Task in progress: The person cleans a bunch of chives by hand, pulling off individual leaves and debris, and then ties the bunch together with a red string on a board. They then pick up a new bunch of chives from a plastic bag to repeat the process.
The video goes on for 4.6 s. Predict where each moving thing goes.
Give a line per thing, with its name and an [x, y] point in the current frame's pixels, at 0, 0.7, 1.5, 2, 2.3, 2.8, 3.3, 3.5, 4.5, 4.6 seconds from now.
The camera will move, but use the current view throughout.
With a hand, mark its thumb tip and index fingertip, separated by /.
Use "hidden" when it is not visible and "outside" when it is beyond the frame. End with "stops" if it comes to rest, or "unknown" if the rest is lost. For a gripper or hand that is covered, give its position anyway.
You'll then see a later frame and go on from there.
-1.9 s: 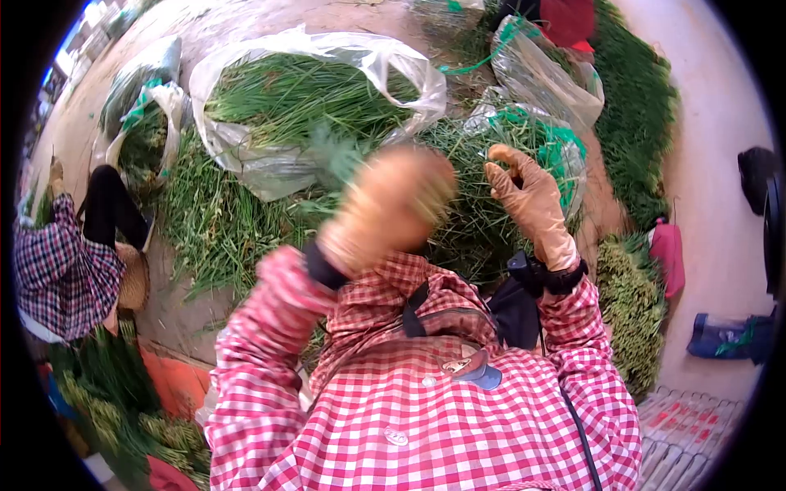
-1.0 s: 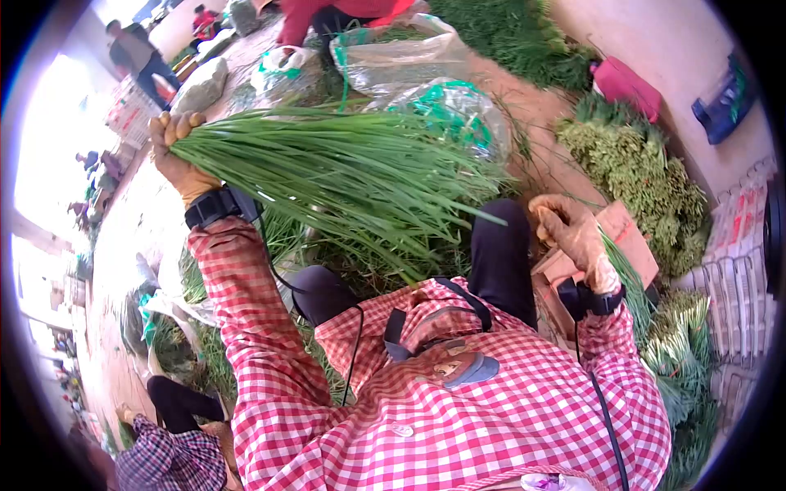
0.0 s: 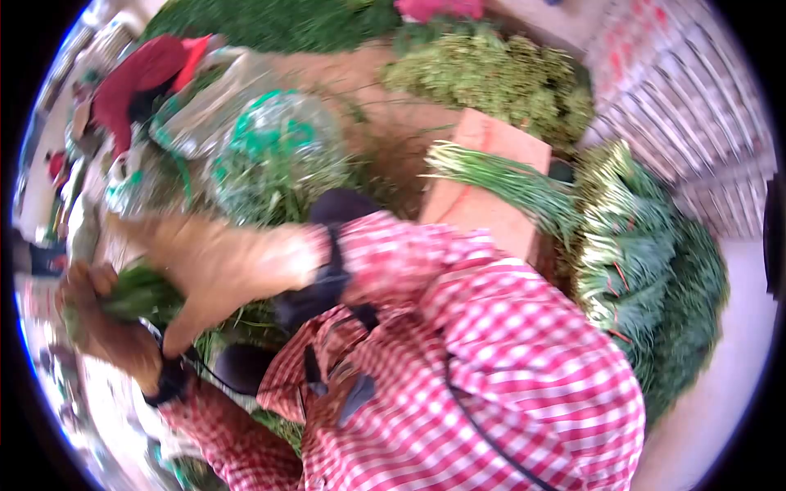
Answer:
bunch of green chives: [138, 295] [396, 127] [497, 173] [505, 179] [500, 177] [502, 180] [512, 186] stops
left hand: [72, 284]/[79, 272] [109, 276]/[108, 276] [149, 388]/[151, 393] [168, 358]/[168, 358] [165, 356]/[165, 352] [139, 329]/[138, 319] [480, 157]/[482, 146] [455, 159]/[455, 147] [490, 163]/[485, 144] [486, 165]/[483, 146]
right hand: [187, 344]/[118, 208] [424, 122]/[400, 103] [500, 192]/[504, 138] [476, 152]/[484, 142] [480, 142]/[488, 147] [488, 149]/[491, 153] [486, 156]/[489, 160] [486, 158]/[491, 162] [487, 169]/[492, 156] [498, 169]/[505, 151]

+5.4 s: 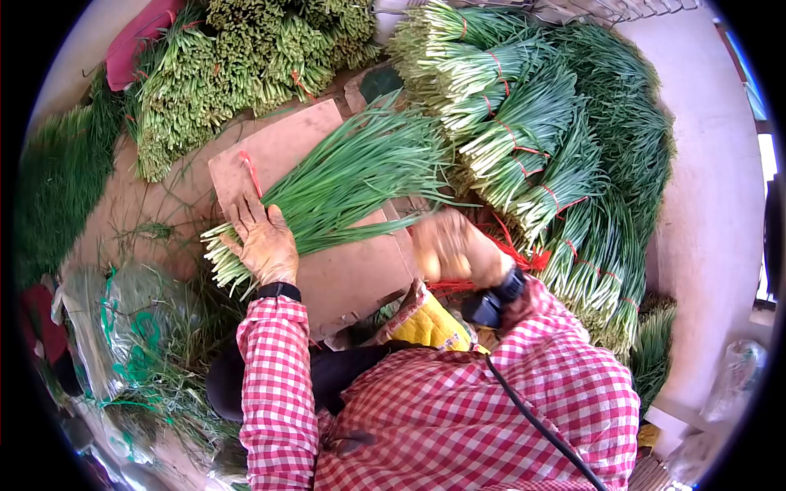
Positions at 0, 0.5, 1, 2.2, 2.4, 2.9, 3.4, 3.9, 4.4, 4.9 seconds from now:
left hand: [273, 207]/[248, 191] [274, 207]/[248, 191] [272, 209]/[247, 193] outside outside outside outside/[339, 490] outside outside outside
right hand: [421, 255]/[412, 269] [352, 224]/[359, 225] [380, 189]/[382, 207] [213, 299]/[198, 265] [203, 463]/[185, 455] outside outside outside outside [248, 484]/[227, 490]

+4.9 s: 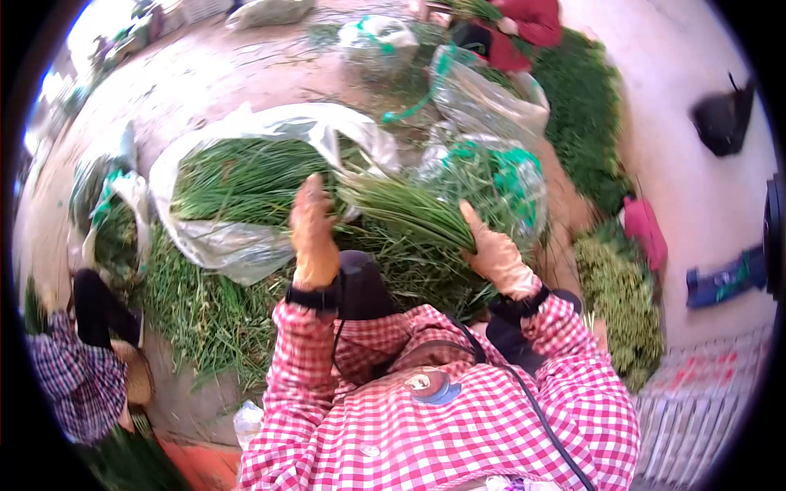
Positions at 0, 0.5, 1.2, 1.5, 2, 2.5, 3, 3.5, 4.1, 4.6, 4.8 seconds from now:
bunch of green chives: [418, 211] [449, 239] [421, 321] [426, 342] [426, 328] [425, 332] [433, 343] [424, 333] [427, 324] [425, 329] [431, 326]
left hand: [306, 184]/[314, 172] [457, 244]/[457, 236] [443, 335]/[439, 319] [423, 349]/[425, 353] [434, 355]/[432, 348] [416, 347]/[423, 349] [428, 349]/[422, 333] [414, 354]/[411, 343] [432, 346]/[430, 344] [418, 351]/[417, 343] [428, 351]/[430, 342]
right hand: [474, 263]/[474, 226] [458, 293]/[478, 251] [453, 297]/[461, 260] [444, 272]/[439, 269] [477, 283]/[479, 256] [484, 249]/[490, 229] [446, 295]/[442, 290] [500, 231]/[503, 222] [464, 303]/[454, 275] [506, 245]/[498, 248] [518, 246]/[505, 242]

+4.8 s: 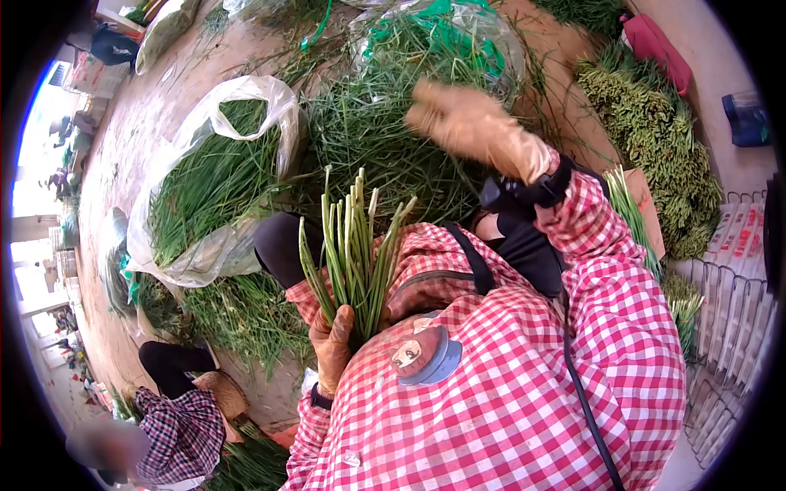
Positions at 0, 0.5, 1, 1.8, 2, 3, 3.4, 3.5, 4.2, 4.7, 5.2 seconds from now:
bunch of green chives: [356, 273] [369, 276] [375, 281] [355, 271] [345, 271] [353, 279] [347, 273] [349, 273] [350, 273] [348, 271] [347, 203]
left hand: [345, 311]/[352, 296] [357, 316]/[356, 297] [355, 317]/[362, 297] [348, 311]/[345, 288] [340, 308]/[348, 292] [358, 317]/[356, 302] [348, 312]/[352, 302] [349, 313]/[354, 302] [350, 313]/[355, 304] [357, 311]/[356, 299] [357, 208]/[338, 181]
right hand: [401, 136]/[405, 130] [406, 167]/[405, 170] [370, 96]/[376, 91] [409, 123]/[403, 115] [408, 224]/[405, 197] [342, 215]/[342, 205] [412, 235]/[420, 227] [401, 238]/[403, 240] [405, 245]/[419, 255] [432, 174]/[430, 196] [337, 213]/[342, 199]

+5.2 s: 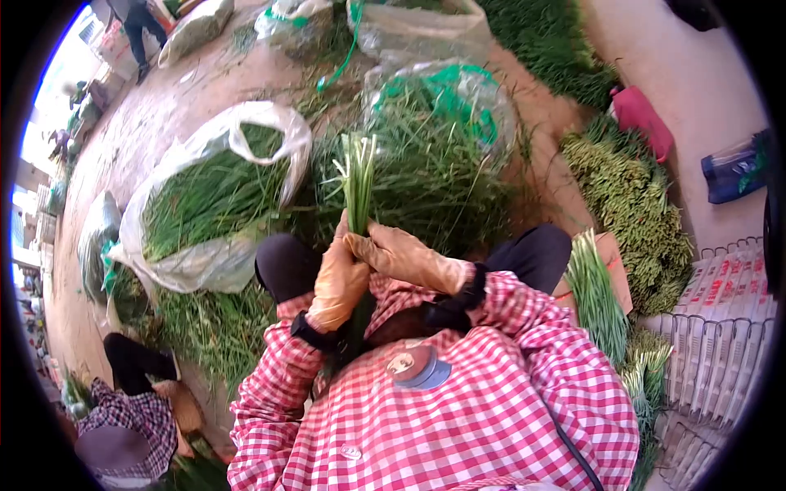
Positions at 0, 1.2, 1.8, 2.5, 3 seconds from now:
bunch of green chives: [357, 233] [479, 192] [399, 238] [374, 239] [345, 149]
left hand: [365, 239]/[351, 213] [392, 280]/[379, 257] [386, 202]/[386, 178] [265, 165]/[283, 158] [470, 173]/[467, 152]
right hand: [352, 238]/[352, 229] [486, 195]/[464, 213] [417, 272]/[422, 233] [336, 138]/[333, 127] [429, 177]/[419, 152]

